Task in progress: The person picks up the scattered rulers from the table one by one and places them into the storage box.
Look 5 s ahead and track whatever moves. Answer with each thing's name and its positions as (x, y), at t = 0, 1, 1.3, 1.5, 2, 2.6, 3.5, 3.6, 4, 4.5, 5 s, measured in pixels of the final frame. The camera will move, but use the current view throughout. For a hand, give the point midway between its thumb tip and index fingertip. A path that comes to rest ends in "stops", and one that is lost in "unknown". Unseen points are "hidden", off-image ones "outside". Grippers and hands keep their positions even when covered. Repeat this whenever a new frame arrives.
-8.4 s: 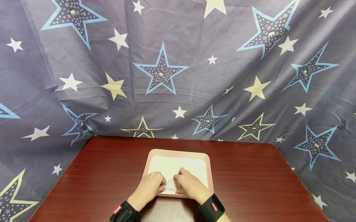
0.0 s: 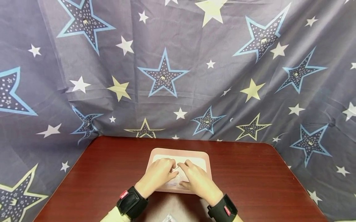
left hand: (169, 169) (169, 169) (169, 169) (169, 170) (168, 171) (166, 174) (166, 175) (166, 175) (168, 170) (168, 174) (167, 185)
right hand: (172, 173) (173, 170) (174, 170) (174, 171) (173, 173) (172, 176) (174, 179) (174, 178) (172, 173) (170, 177) (171, 189)

